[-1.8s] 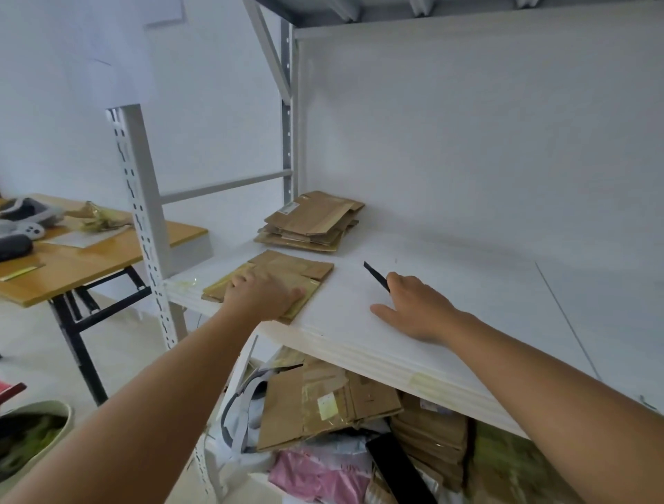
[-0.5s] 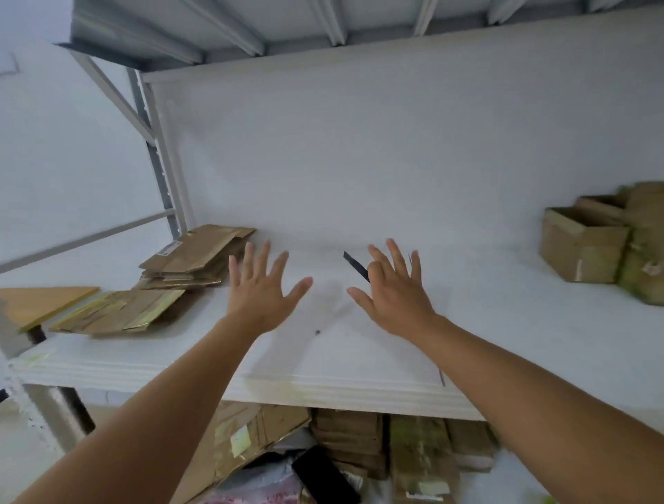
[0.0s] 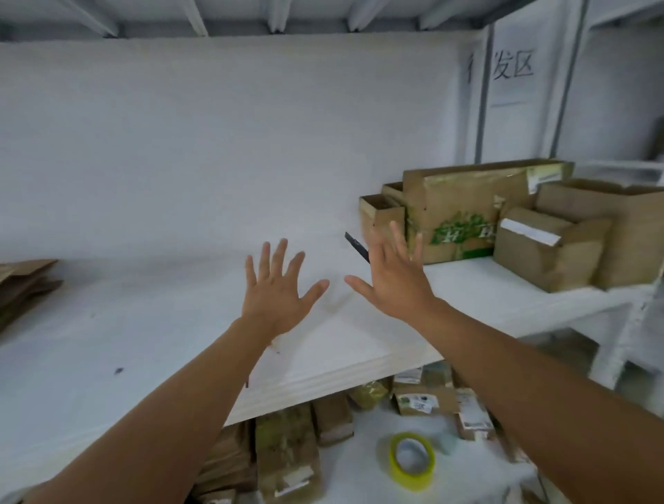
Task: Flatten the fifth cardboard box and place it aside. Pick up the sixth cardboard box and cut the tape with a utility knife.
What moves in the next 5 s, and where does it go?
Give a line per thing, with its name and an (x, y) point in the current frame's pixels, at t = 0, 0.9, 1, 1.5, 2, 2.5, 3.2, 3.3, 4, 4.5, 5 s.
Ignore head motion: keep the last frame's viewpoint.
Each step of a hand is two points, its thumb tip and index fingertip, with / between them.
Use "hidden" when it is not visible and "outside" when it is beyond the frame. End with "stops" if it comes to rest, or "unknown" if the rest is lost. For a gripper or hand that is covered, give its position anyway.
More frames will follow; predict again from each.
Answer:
black utility knife: (360, 248) (498, 247) (509, 241) (525, 241) (519, 247) (519, 257) (324, 280) (288, 286) (205, 289) (240, 269) (249, 262)
small cardboard box with white strip: (548, 249) (548, 249) (548, 249) (548, 249) (511, 244) (473, 256) (271, 284) (237, 289) (157, 299) (175, 288) (191, 283)
left hand: (325, 280)/(300, 249) (456, 262)/(432, 229) (461, 260)/(437, 226) (448, 264)/(427, 233) (481, 262)/(454, 224) (477, 272)/(455, 209) (271, 285)/(230, 261) (236, 291)/(193, 270) (142, 311)/(106, 270) (122, 266)/(94, 264) (141, 281)/(142, 270)
right hand: (347, 276)/(373, 249) (499, 242)/(506, 220) (501, 240)/(508, 219) (514, 236)/(520, 230) (515, 240)/(524, 238) (500, 243)/(492, 230) (300, 277)/(292, 242) (267, 285)/(260, 249) (184, 288)/(180, 255) (215, 265)/(212, 259) (234, 263)/(234, 245)

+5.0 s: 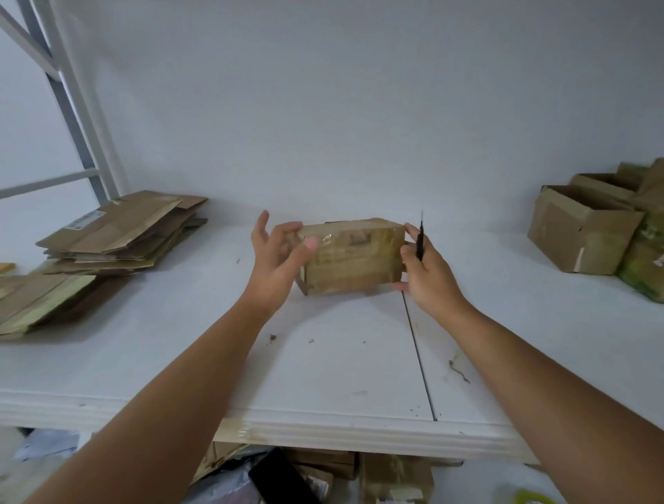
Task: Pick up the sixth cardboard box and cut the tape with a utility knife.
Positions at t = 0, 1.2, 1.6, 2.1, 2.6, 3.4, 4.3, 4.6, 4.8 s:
black utility knife: (420, 245) (365, 258) (350, 258) (349, 256) (367, 244) (370, 265) stops
small cardboard box with white strip: (351, 256) (350, 252) (354, 253) (350, 255) (323, 251) (321, 256) (324, 257) (323, 260) (319, 259)
left hand: (315, 245)/(309, 231) (340, 293)/(317, 224) (339, 294)/(318, 227) (336, 296)/(317, 221) (335, 276)/(320, 218) (335, 291)/(335, 240) (336, 285)/(332, 248) stops
right hand: (404, 244)/(403, 221) (366, 262)/(373, 257) (370, 266)/(364, 260) (382, 265)/(362, 254) (381, 254)/(375, 250) (381, 269)/(373, 261) (382, 272)/(373, 266) (378, 269)/(373, 266) (376, 269)/(373, 266)

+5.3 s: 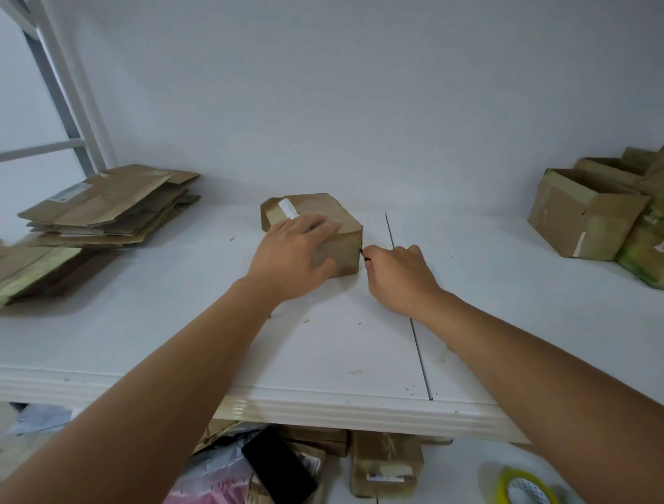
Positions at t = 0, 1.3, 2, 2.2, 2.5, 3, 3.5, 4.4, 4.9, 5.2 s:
black utility knife: (364, 256) (383, 241) (383, 239) (391, 228) (392, 220) (381, 225) (374, 235) (364, 257) stops
small cardboard box with white strip: (317, 233) (324, 232) (337, 231) (344, 239) (344, 240) (343, 241) (340, 241) (318, 240) stops
left hand: (326, 260)/(333, 225) (322, 247)/(318, 226) (328, 245)/(331, 223) (314, 251)/(332, 227) (302, 253)/(329, 229) (298, 252)/(323, 228) (284, 241)/(303, 215) (303, 260)/(320, 223) (321, 261)/(322, 222) (326, 267)/(326, 220)
right hand: (378, 260)/(372, 265) (386, 245)/(379, 240) (387, 242)/(379, 240) (391, 234)/(390, 245) (392, 230)/(391, 234) (382, 235)/(380, 242) (375, 245)/(376, 251) (368, 263)/(385, 281) (368, 262)/(384, 278) (369, 258)/(360, 251)

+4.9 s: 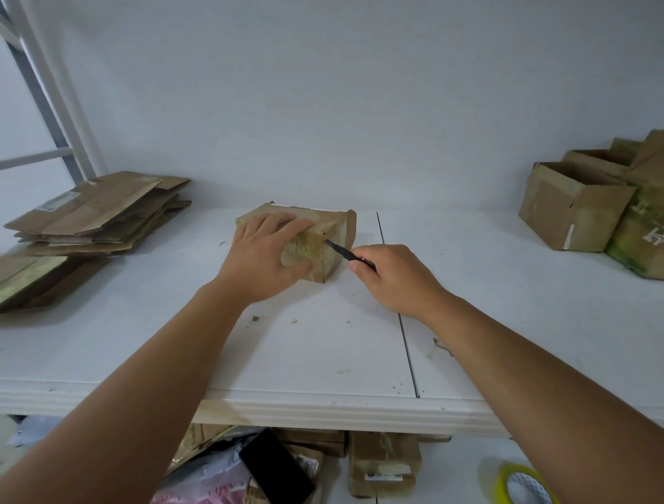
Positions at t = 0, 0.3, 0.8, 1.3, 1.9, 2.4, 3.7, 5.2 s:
black utility knife: (349, 255) (351, 252) (344, 253) (342, 251) (354, 255) (347, 238) (370, 217) (340, 236)
small cardboard box with white strip: (303, 241) (300, 241) (297, 242) (297, 243) (293, 240) (304, 240) (338, 230) (339, 233)
left hand: (308, 262)/(309, 222) (314, 267)/(313, 220) (310, 263)/(315, 219) (308, 263)/(315, 218) (305, 262)/(297, 218) (279, 249)/(275, 217) (316, 268)/(292, 202) (320, 275)/(303, 208)
right hand: (355, 261)/(371, 276) (357, 257)/(348, 250) (348, 253)/(357, 269) (354, 256)/(363, 273) (365, 254)/(374, 269) (357, 244)/(362, 258) (383, 227)/(384, 231) (358, 229)/(352, 234)

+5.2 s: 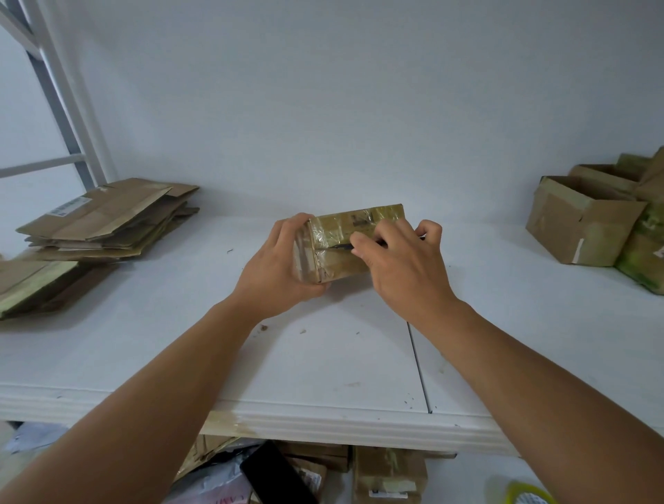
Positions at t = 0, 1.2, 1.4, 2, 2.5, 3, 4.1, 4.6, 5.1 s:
black utility knife: (351, 246) (367, 240) (370, 238) (371, 237) (357, 244) (363, 243) (383, 246) (377, 267) (374, 271)
small cardboard box with white strip: (350, 243) (341, 242) (337, 240) (335, 240) (332, 242) (325, 243) (332, 257) stops
left hand: (330, 285)/(314, 218) (309, 283)/(296, 218) (304, 282)/(292, 217) (308, 284)/(296, 202) (322, 272)/(309, 208) (312, 279)/(306, 216) (320, 291)/(309, 218) (310, 280)/(298, 232) (295, 280)/(301, 240)
right hand: (369, 240)/(363, 245) (394, 240)/(387, 242) (394, 235)/(393, 242) (391, 236)/(392, 240) (379, 244)/(373, 246) (393, 250)/(384, 245) (371, 245)/(380, 232) (359, 279)/(366, 234) (365, 280)/(365, 236)

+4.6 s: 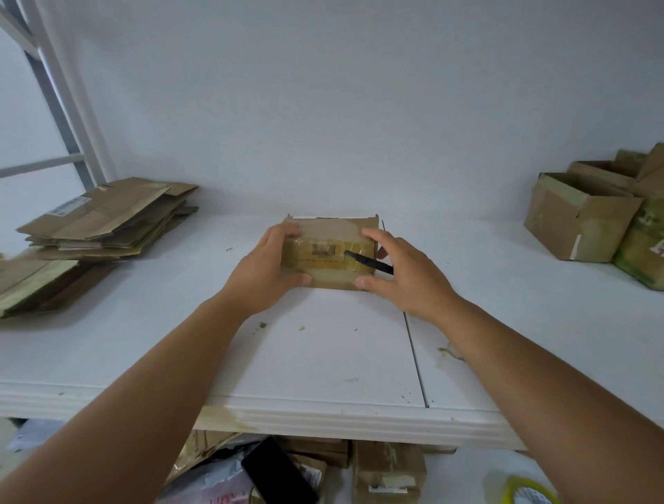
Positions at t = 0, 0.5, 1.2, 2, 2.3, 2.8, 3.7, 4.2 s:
black utility knife: (375, 264) (372, 268) (386, 248) (375, 255) (372, 263) (366, 260) (385, 266) (379, 257)
small cardboard box with white strip: (330, 253) (329, 253) (330, 251) (332, 255) (334, 257) (337, 256) (323, 261) (323, 271)
left hand: (309, 278)/(297, 230) (294, 278)/(300, 237) (289, 250)/(299, 234) (275, 228)/(288, 215) (304, 257)/(297, 212) (305, 260)/(299, 209) (251, 274)/(282, 264) (296, 256)/(294, 263)
right hand: (357, 276)/(364, 231) (363, 277)/(363, 234) (369, 247)/(371, 227) (356, 282)/(377, 230) (355, 289)/(377, 227) (348, 264)/(386, 234) (383, 274)/(380, 270) (357, 265)/(363, 256)

